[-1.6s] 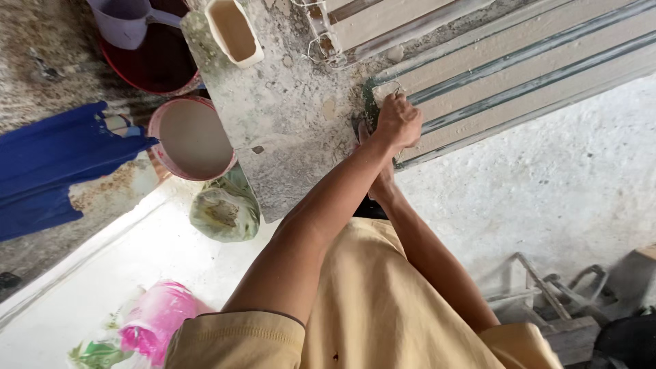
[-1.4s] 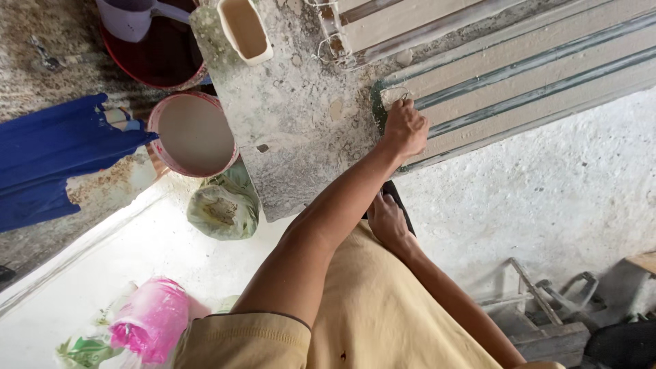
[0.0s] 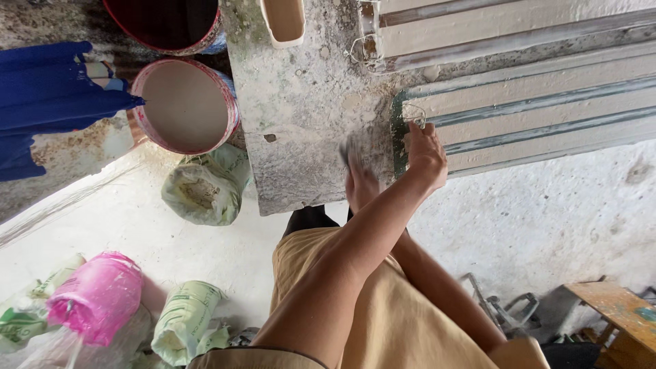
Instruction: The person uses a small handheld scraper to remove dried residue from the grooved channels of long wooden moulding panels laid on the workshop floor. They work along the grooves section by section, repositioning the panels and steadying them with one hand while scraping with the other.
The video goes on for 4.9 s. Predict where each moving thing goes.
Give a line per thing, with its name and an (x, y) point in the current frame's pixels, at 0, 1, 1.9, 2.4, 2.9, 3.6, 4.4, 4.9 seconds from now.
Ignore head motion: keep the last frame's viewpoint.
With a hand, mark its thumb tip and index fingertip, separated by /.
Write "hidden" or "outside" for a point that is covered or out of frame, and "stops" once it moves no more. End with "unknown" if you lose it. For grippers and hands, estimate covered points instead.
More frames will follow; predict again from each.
small metal scraper with red handle: (346, 158) (373, 152) (390, 191) (396, 177) (370, 188) (280, 196) (243, 186) (213, 157)
left hand: (436, 168)/(434, 138) (447, 166)/(441, 137) (375, 140)/(374, 133) (344, 213)/(338, 205) (311, 234)/(309, 227) (226, 240)/(225, 233) (209, 239)/(210, 234) (199, 242)/(199, 236)
right hand: (345, 176)/(349, 146) (367, 138)/(380, 121) (388, 203)/(389, 182) (391, 188)/(387, 166) (362, 188)/(359, 172) (271, 203)/(265, 187) (264, 191)/(240, 181) (220, 161)/(229, 153)

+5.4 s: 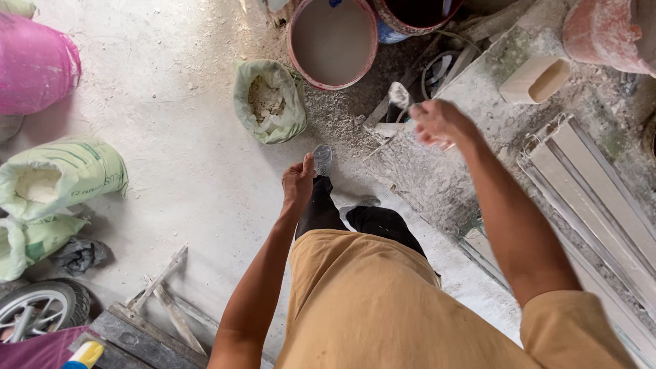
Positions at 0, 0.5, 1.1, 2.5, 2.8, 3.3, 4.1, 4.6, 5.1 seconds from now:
small metal scraper with red handle: (408, 105) (418, 152) (446, 285) (526, 357) (469, 311) (501, 337) (552, 366) outside outside
left hand: (313, 154)/(314, 164) (328, 153)/(328, 152) (382, 182)/(371, 187) (484, 294)/(497, 274) (481, 298)/(492, 278) (473, 292)/(489, 273) (561, 358)/(588, 339) (556, 354)/(587, 331) (558, 350)/(588, 325)
right hand: (417, 115)/(420, 126) (414, 167)/(417, 160) (440, 287)/(444, 285) (531, 357)/(527, 348) (477, 315)/(472, 304) (503, 339)/(502, 327) outside/(548, 359) outside outside

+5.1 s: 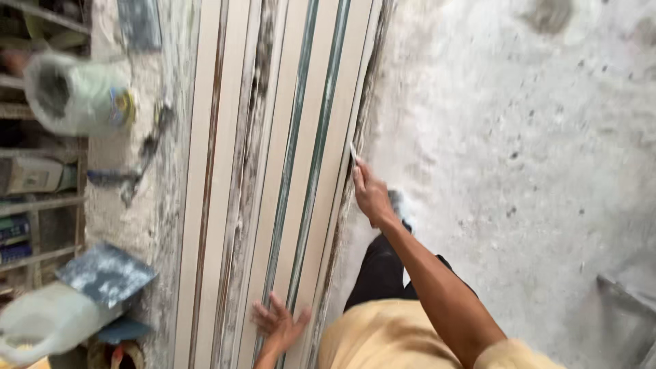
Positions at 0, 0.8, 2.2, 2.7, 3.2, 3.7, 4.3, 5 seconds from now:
small metal scraper with red handle: (356, 160) outside outside outside outside outside outside outside
left hand: (314, 304)/(268, 286) outside outside outside outside outside outside outside
right hand: (354, 154)/(354, 142) outside outside outside outside outside outside outside

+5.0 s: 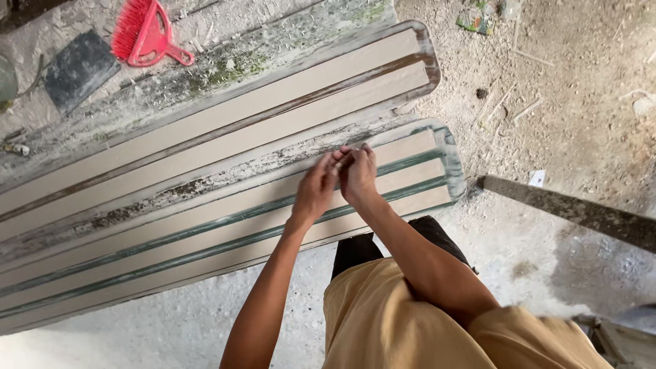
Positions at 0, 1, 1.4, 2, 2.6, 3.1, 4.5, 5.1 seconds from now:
small metal scraper with red handle: (346, 159) (363, 137) (368, 124) (404, 113) (390, 1) outside outside (446, 66)
left hand: (334, 171)/(327, 152) (307, 187)/(296, 173) (302, 188)/(293, 175) (308, 189)/(296, 175) (317, 158)/(290, 154) (312, 154)/(287, 150) stops
right hand: (352, 150)/(356, 144) (352, 150)/(368, 135) (362, 118)/(372, 113) (418, 105)/(411, 104) (387, 4)/(389, 3) outside outside (451, 73)/(448, 60)

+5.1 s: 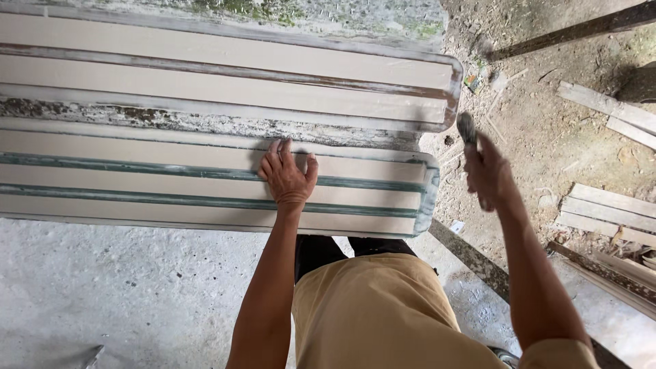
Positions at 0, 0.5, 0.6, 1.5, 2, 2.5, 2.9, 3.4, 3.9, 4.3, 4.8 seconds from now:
small metal scraper with red handle: (469, 138) (437, 219) (444, 224) (413, 244) (422, 199) (426, 181) (423, 196) (419, 201) (414, 214) (419, 234) (398, 257)
left hand: (312, 156)/(288, 140) (313, 162)/(291, 141) (313, 164)/(292, 143) (378, 243)/(377, 189) (378, 246)/(375, 189) (376, 246)/(373, 189) (374, 247)/(371, 190) (371, 250)/(367, 191) (370, 250)/(365, 191) stops
right hand: (473, 147)/(472, 133) (432, 228)/(432, 219) (437, 233)/(442, 219) (410, 246)/(412, 234) (419, 205)/(416, 199) (425, 194)/(421, 191) (422, 208)/(420, 200) (420, 212)/(420, 203) (409, 234)/(409, 224) (409, 250)/(412, 240) (404, 254)/(406, 246)

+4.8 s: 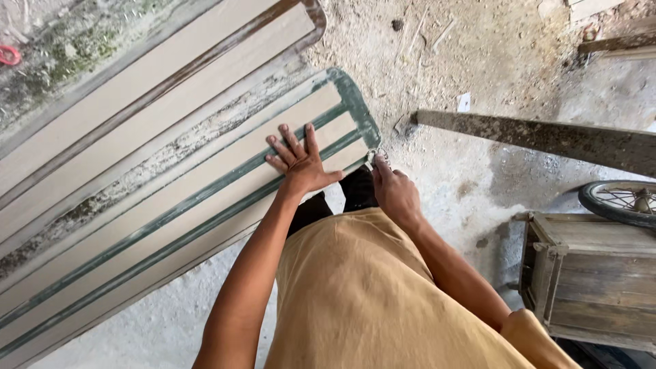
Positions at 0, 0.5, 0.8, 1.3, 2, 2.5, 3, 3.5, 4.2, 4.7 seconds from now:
small metal scraper with red handle: (374, 160) (368, 129) (369, 149) (352, 117) (345, 53) (369, 110) (389, 128) (351, 34) (366, 121) (330, 56)
left hand: (343, 175)/(304, 124) (346, 172)/(305, 122) (343, 172)/(305, 120) (342, 172)/(305, 121) (340, 172)/(301, 125) (338, 174)/(298, 128) (337, 176)/(295, 132) (336, 173)/(295, 130) (331, 146)/(300, 119) (251, 158)/(199, 177)
right hand: (376, 154)/(376, 144) (370, 149)/(369, 137) (364, 151)/(365, 135) (351, 125)/(350, 112) (343, 62)/(340, 46) (377, 122)/(377, 107) (388, 149)/(392, 131) (360, 59)/(356, 55) (370, 128)/(369, 100) (344, 64)/(332, 42)

